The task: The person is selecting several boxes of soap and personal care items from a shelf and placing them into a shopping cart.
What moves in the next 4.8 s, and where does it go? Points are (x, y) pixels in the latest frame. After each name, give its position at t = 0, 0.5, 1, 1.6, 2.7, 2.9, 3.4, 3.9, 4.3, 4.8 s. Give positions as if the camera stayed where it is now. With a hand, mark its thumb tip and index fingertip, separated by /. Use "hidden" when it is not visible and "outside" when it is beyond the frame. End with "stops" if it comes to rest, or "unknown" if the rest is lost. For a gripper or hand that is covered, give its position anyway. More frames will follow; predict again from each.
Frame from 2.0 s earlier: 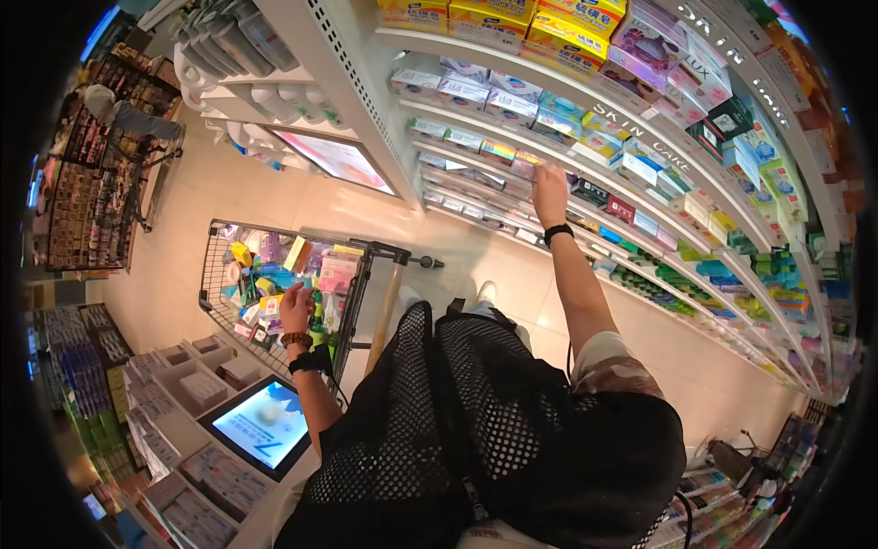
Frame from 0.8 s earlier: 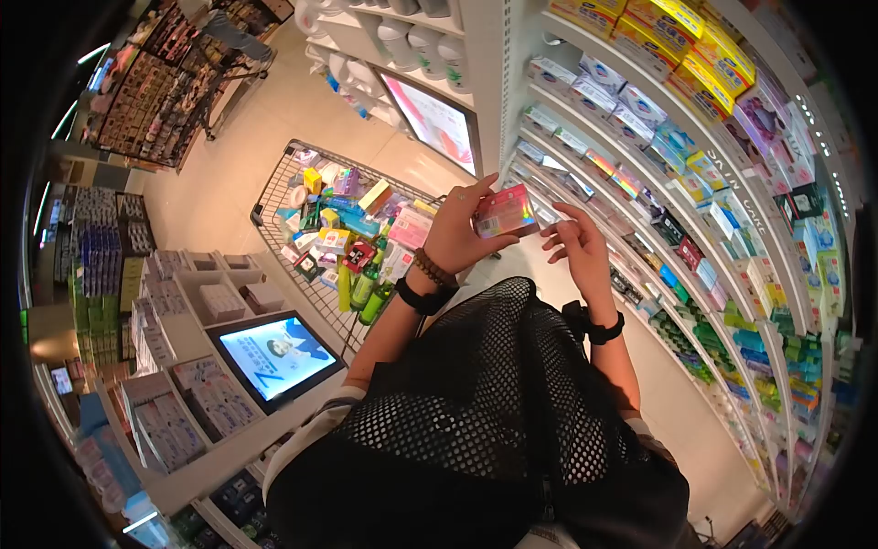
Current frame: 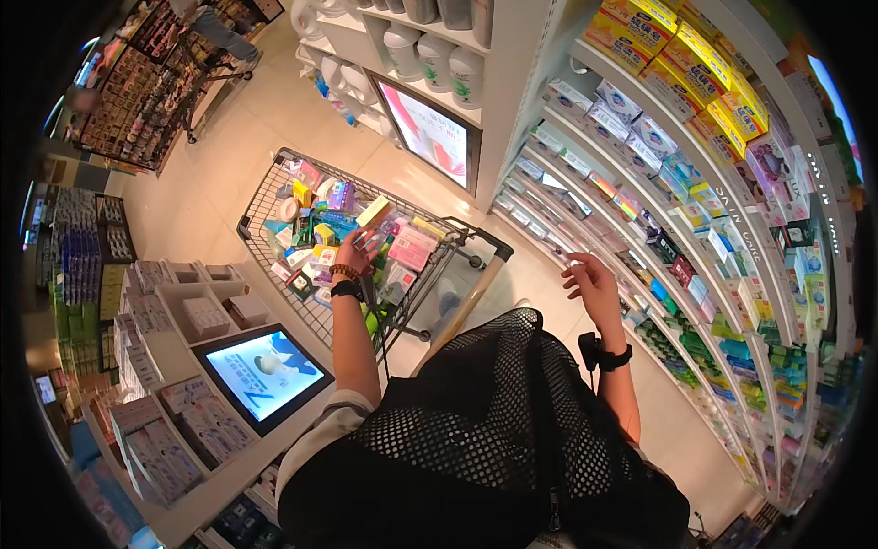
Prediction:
shopping cart: (359, 250) (359, 250) (362, 245) (362, 254) (309, 228) stops
yellow sulfur soap box: hidden hidden (712, 102) (725, 167) (361, 207) (299, 201) (270, 170) stops
yellow sulfur soap box: hidden (643, 15) (643, 15) (643, 15) (643, 15) (643, 15) (643, 15) (639, 5) (617, 91) (544, 170)
left hand: (358, 227)/(369, 226) (461, 265)/(457, 251) (467, 286)/(466, 265) (499, 257)/(497, 222) (368, 210)/(352, 208) (297, 205)/(304, 223) (327, 186)/(334, 189) (427, 225)/(421, 212) (528, 165)/(522, 97) (595, 188)/(607, 131)
right hand: (578, 264)/(572, 252) (668, 184)/(673, 172) (706, 126)/(724, 109) (690, 180)/(716, 173) (497, 247)/(499, 219) (500, 237)/(503, 216) (578, 185)/(588, 170) (655, 17)/(679, 1) (658, 91)/(675, 84) (643, 162)/(646, 147)

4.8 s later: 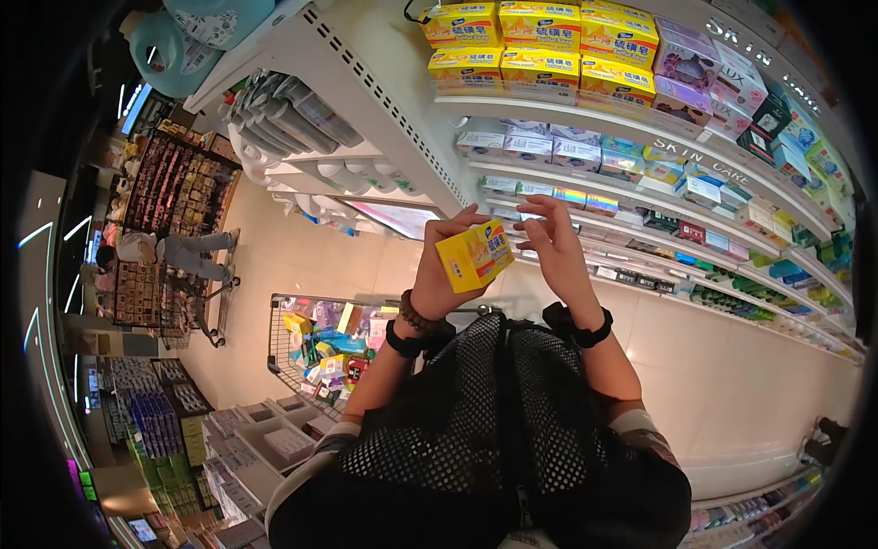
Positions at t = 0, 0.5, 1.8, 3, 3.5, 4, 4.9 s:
shopping cart: (332, 346) (332, 346) (352, 341) (440, 435) (525, 463) (581, 475) (715, 448)
yellow sulfur soap box: (475, 255) (443, 271) (443, 351) stops
pink and white soap box: (408, 329) (408, 329) (408, 329) (408, 329) (408, 329) (408, 329) (717, 416)
left hand: (493, 274)/(469, 223) (421, 301)/(401, 275) (401, 373)/(384, 360) (491, 463)/(453, 447) (572, 490)/(539, 467) (615, 482)/(600, 484) (700, 402)/(697, 391)
right hand: (530, 218)/(531, 195) (463, 277)/(458, 250) (424, 338)/(429, 336) (532, 449)/(528, 440) (608, 456)/(612, 442) (661, 458)/(670, 445) (753, 423)/(750, 402)

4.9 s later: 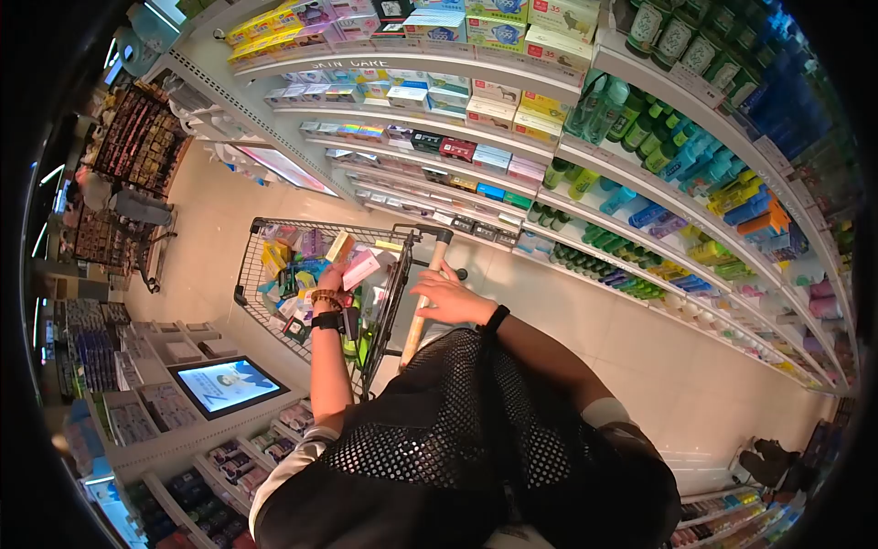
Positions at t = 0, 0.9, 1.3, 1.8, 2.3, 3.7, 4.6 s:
shopping cart: (329, 288) (344, 283) (318, 272) (313, 265) (297, 271) stops
pink and white soap box: (359, 269) (468, 267) (501, 205) (519, 167) (510, 170) (525, 168) (525, 168)
cream soap box with red logo: (350, 298) (350, 298) (350, 298) (350, 298) (350, 298) (419, 274) (446, 210)
left hand: (350, 254)/(360, 250) (447, 290)/(451, 288) (390, 281)/(385, 273) (387, 308)/(390, 297) (378, 308)/(381, 296) (397, 269)/(400, 253) (371, 236)/(383, 229)
right hand: (415, 298)/(409, 267) (480, 280)/(477, 271) (508, 206)/(512, 196) (519, 161)/(519, 153) (517, 176)/(516, 158) (397, 241)/(384, 216) (441, 191)/(445, 173)

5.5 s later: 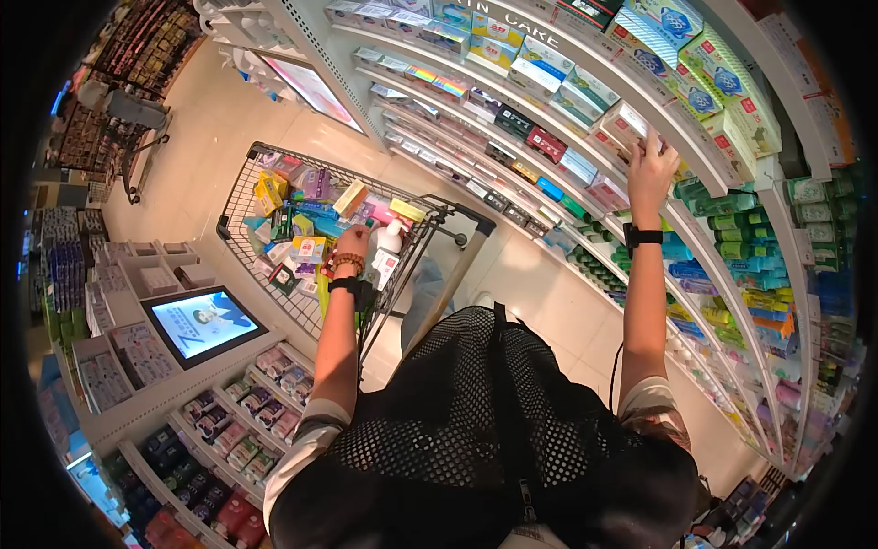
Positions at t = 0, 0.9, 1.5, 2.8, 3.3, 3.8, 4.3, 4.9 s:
yellow soap box with red logo: (406, 210) (414, 224) (524, 331) (671, 163) stops
pale yellow soap box: (350, 199) (350, 199) (350, 199) (350, 199) (357, 187) (585, 308) (676, 239) (757, 120)
left hand: (374, 224)/(372, 218) (423, 246)/(406, 211) (519, 359)/(531, 299) (330, 231)/(318, 219) (356, 199)/(343, 198) (570, 318)/(601, 319) (565, 325)/(600, 314) (441, 305)/(441, 273)
right hand: (640, 145)/(655, 126) (609, 266)/(626, 245) (555, 332)/(541, 307) (676, 182)/(683, 160) (657, 211)/(674, 191) (645, 302)/(600, 293) (717, 277)/(740, 260) (783, 164)/(790, 142)

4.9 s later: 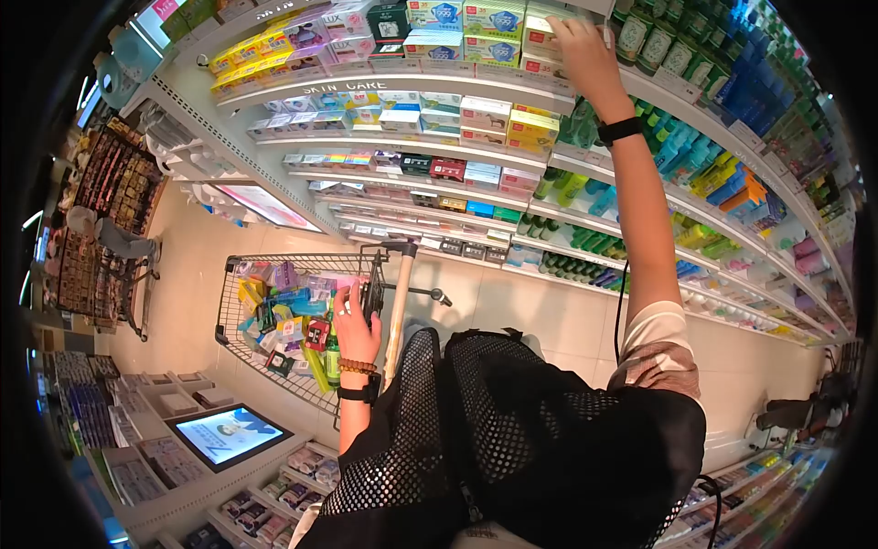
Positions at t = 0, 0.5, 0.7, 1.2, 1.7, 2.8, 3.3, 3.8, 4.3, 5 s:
shopping cart: (298, 323) (298, 323) (298, 323) (298, 323) (298, 323) (298, 323) (298, 323) (298, 323) (298, 323) (272, 283)
pale yellow soap box: (553, 30) (554, 41) (564, 44) stops
white and pale blue soap box: hidden hidden hidden (331, 302) (439, 273) (482, 178) (489, 175) stops
dark red soap box: (317, 334) (317, 334) (317, 334) (317, 334) (317, 334) (317, 334) (322, 323) (363, 278) (400, 302) (412, 190)
left hand: (369, 310)/(353, 279) (325, 325)/(320, 314) (354, 320)/(339, 304) (334, 296)/(315, 287) (423, 253)/(429, 245) (312, 317)/(305, 309) (318, 320)/(305, 304) (342, 274)/(348, 265) (391, 279)/(389, 270) (343, 268)/(338, 255)
right hand: (571, 36)/(559, 15) (557, 39)/(546, 15) (537, 105)/(521, 78) (506, 222)/(498, 202) (447, 259)/(438, 243) (481, 169)/(478, 162) (470, 235)/(462, 211) (417, 231)/(402, 231) (398, 297)/(377, 254) (419, 188)/(418, 170)

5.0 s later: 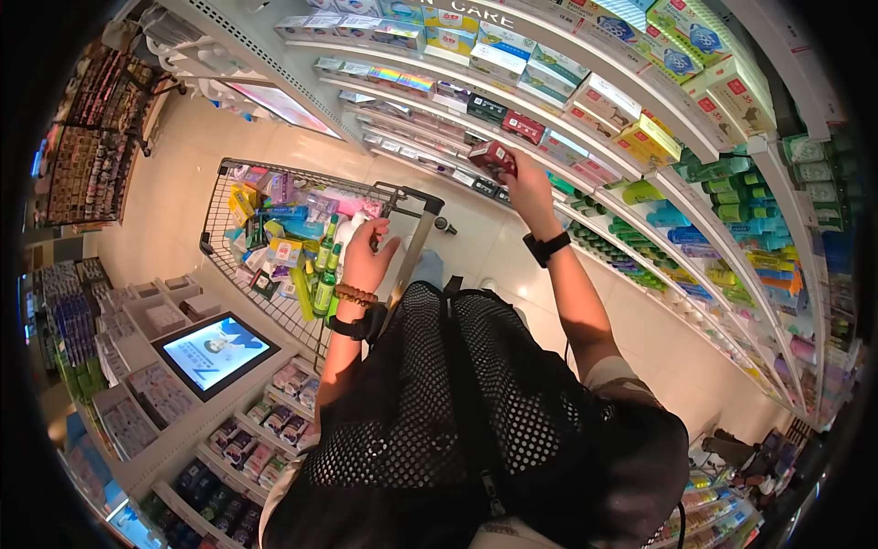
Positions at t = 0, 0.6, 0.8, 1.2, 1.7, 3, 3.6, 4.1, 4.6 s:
shopping cart: (295, 247) (246, 198) (231, 168) stops
dark red soap box: (494, 161) (495, 119) (494, 119) (507, 110) stops
yellow and blue soap box: (284, 251) (284, 251) (284, 251) (251, 196) (250, 166) (405, 28) (420, 21) stops
purple Lux soap box: hidden hidden hidden hidden hidden (237, 212) (240, 154) (384, 55) outside
left hand: (397, 249)/(390, 230) (343, 236)/(351, 231) (285, 209)/(288, 207) (256, 195)/(228, 202) (271, 153)/(259, 145) (248, 212)/(237, 213) (255, 165)/(237, 151) (323, 130)/(312, 84) (289, 199)/(278, 175)
right hand: (509, 167)/(514, 146) (518, 122)/(519, 106) (502, 130)/(506, 107) (487, 184)/(488, 152) (457, 141)/(462, 114) (421, 52)/(411, 26) (417, 111)/(422, 85) (407, 32)/(414, 9) outside

